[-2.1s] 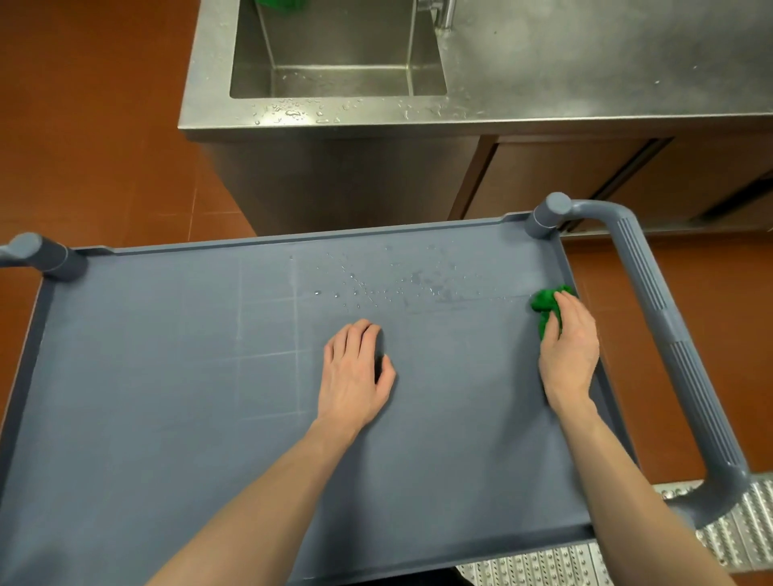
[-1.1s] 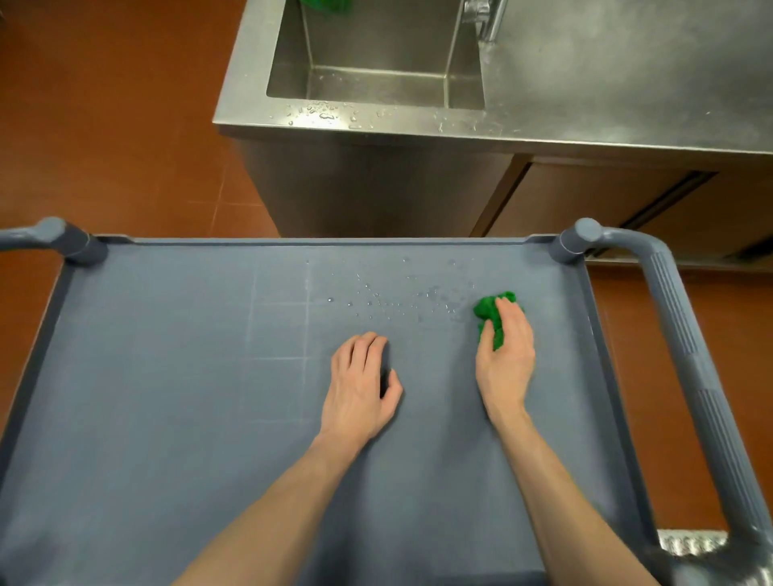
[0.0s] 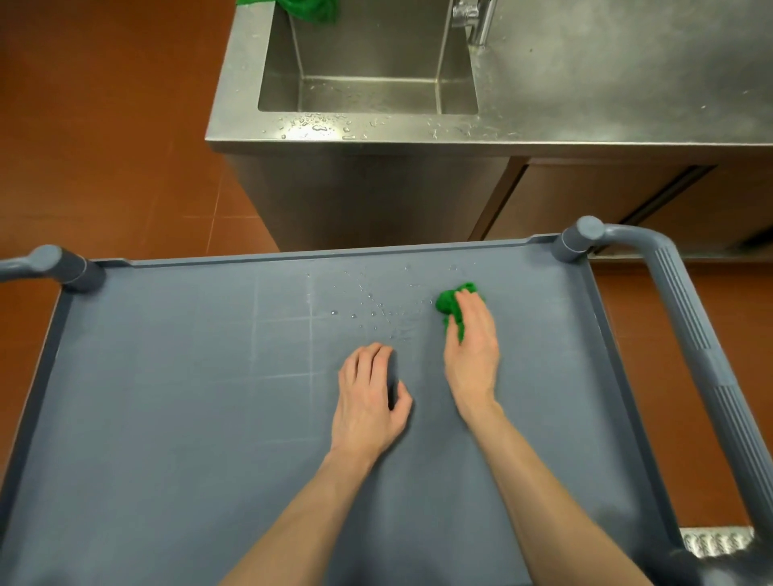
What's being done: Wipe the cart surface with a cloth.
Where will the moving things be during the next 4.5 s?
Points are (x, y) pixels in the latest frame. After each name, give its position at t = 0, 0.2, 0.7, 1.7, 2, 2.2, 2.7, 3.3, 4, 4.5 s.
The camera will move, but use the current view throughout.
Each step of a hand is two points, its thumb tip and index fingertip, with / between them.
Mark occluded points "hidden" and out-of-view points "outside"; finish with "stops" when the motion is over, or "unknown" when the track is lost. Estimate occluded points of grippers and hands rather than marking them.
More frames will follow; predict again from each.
small green cloth: (455, 306) (390, 323) (560, 304) (424, 299) (461, 289) (401, 294) (320, 309) (187, 333) (160, 333) (204, 320)
left hand: (396, 386)/(386, 354) (384, 387)/(382, 354) (388, 382)/(382, 351) (336, 361)/(332, 339) (282, 340)/(278, 318) (282, 340)/(277, 316) (226, 358)/(232, 332) (160, 385)/(168, 351) (77, 393)/(82, 363) (76, 392)/(83, 363)
right hand: (456, 324)/(460, 299) (402, 344)/(394, 315) (563, 321)/(572, 300) (434, 316)/(430, 292) (461, 307)/(467, 287) (402, 314)/(405, 291) (328, 326)/(328, 301) (201, 358)/(186, 327) (173, 358)/(160, 326) (216, 339)/(208, 308)

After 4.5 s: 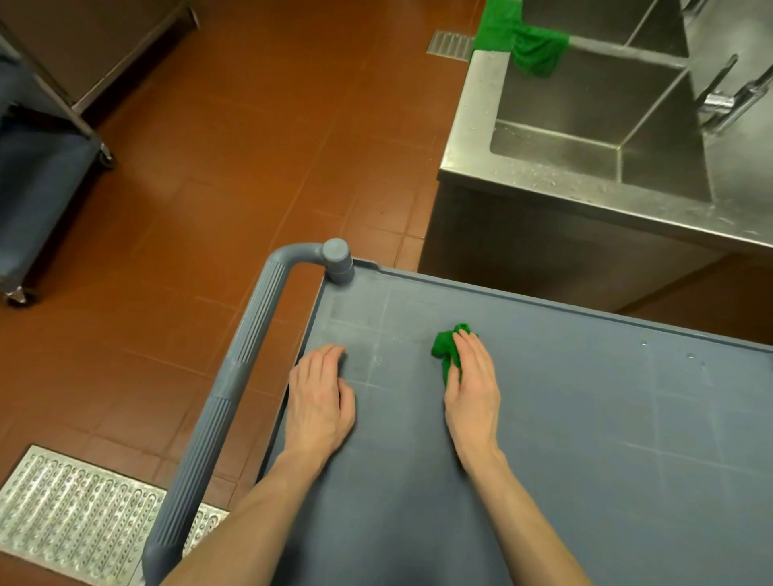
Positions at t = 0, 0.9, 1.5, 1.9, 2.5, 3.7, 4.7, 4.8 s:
small green cloth: (449, 347) (356, 359) (353, 294) (453, 301) (402, 298) (586, 328) outside outside
left hand: (336, 383)/(338, 355) (334, 377)/(322, 348) (340, 378)/(328, 349) (335, 382)/(326, 351) (380, 370)/(385, 344) (562, 356)/(553, 333) (576, 355)/(559, 328) (576, 354)/(558, 326)
right hand: (456, 367)/(458, 337) (373, 375)/(361, 348) (364, 308)/(360, 281) (459, 313)/(461, 290) (415, 317)/(411, 292) (599, 351)/(601, 324) outside outside

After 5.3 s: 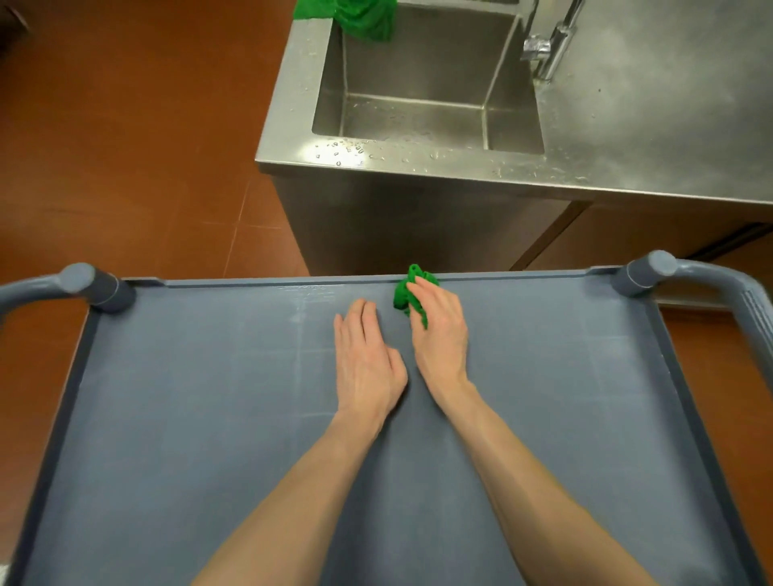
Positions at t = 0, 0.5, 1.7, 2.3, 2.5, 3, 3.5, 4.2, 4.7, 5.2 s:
small green cloth: (412, 294) (385, 290) (278, 307) (362, 374) (386, 421) (637, 559) outside hidden hidden hidden
left hand: (380, 354)/(370, 312) (209, 357)/(223, 337) (190, 342)/(192, 344) (232, 353)/(241, 340) (299, 353)/(312, 347) (677, 547)/(680, 530) outside unknown
right hand: (417, 313)/(414, 286) (379, 306)/(384, 285) (278, 312)/(267, 294) (390, 347)/(347, 337) (378, 420)/(375, 377) outside/(680, 533) outside unknown

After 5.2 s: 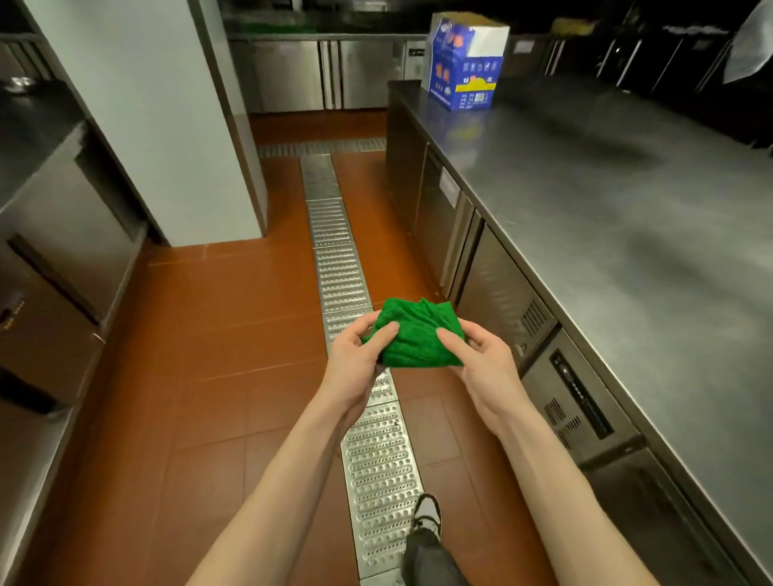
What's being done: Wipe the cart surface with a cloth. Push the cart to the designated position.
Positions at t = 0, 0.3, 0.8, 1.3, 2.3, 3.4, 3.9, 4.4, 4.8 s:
small green cloth: (417, 333) (429, 264) (427, 182) (426, 145) (471, 141) (474, 162) stops
left hand: (394, 328)/(397, 314) (410, 256)/(415, 249) (415, 169)/(418, 166) (415, 134)/(418, 133) (458, 134)/(470, 132) (464, 151)/(468, 151) (487, 99)/(494, 102) (537, 79)/(550, 89) (594, 95)/(611, 103)
right hand: (439, 333)/(438, 318) (448, 256)/(450, 248) (442, 177)/(444, 169) (436, 139)/(439, 135) (479, 139)/(485, 137) (481, 160)/(488, 161) (514, 98)/(516, 104) (565, 78)/(581, 92) (598, 98)/(627, 115)

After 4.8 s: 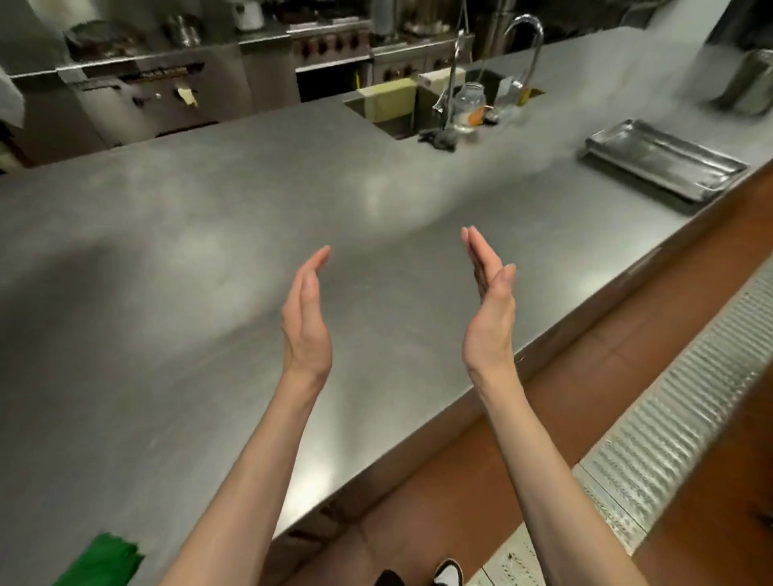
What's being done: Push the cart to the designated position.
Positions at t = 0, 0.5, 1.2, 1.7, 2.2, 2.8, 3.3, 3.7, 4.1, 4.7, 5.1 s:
left hand: (310, 274)/(329, 251) (594, 230)/(607, 217) outside outside outside outside outside outside outside outside outside
right hand: (507, 263)/(473, 234) outside/(757, 227) outside outside outside unknown

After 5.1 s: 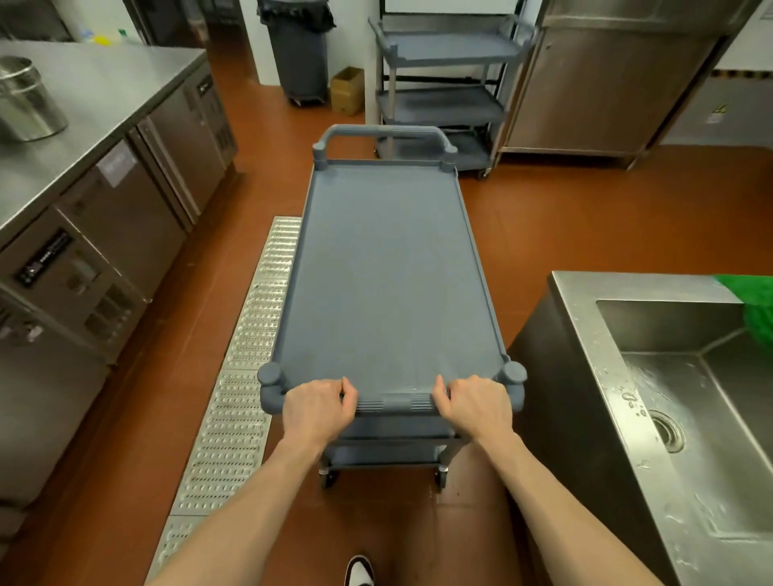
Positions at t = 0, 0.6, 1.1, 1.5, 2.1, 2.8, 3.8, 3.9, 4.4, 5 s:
gray three-shelf utility cart: (389, 284) (383, 228) (378, 194) (369, 171) (351, 143) (335, 115) (302, 89) (300, 87) (291, 77) (275, 64)
left hand: (341, 382)/(328, 413) (354, 265)/(345, 289) (367, 206)/(360, 226) (364, 170)/(359, 186) (349, 128)/(345, 144) (341, 94)/(338, 108) (306, 64)/(304, 75) (304, 62)/(301, 73) (299, 52)/(297, 59) (285, 35)/(283, 44)
right hand: (441, 381)/(465, 414) (428, 264)/(446, 289) (427, 209)/(446, 219) (415, 164)/(433, 181) (393, 123)/(407, 138) (376, 88)/(390, 100) (336, 56)/(348, 64) (333, 53)/(345, 62) (325, 41)/(336, 51) (309, 30)/(320, 38)

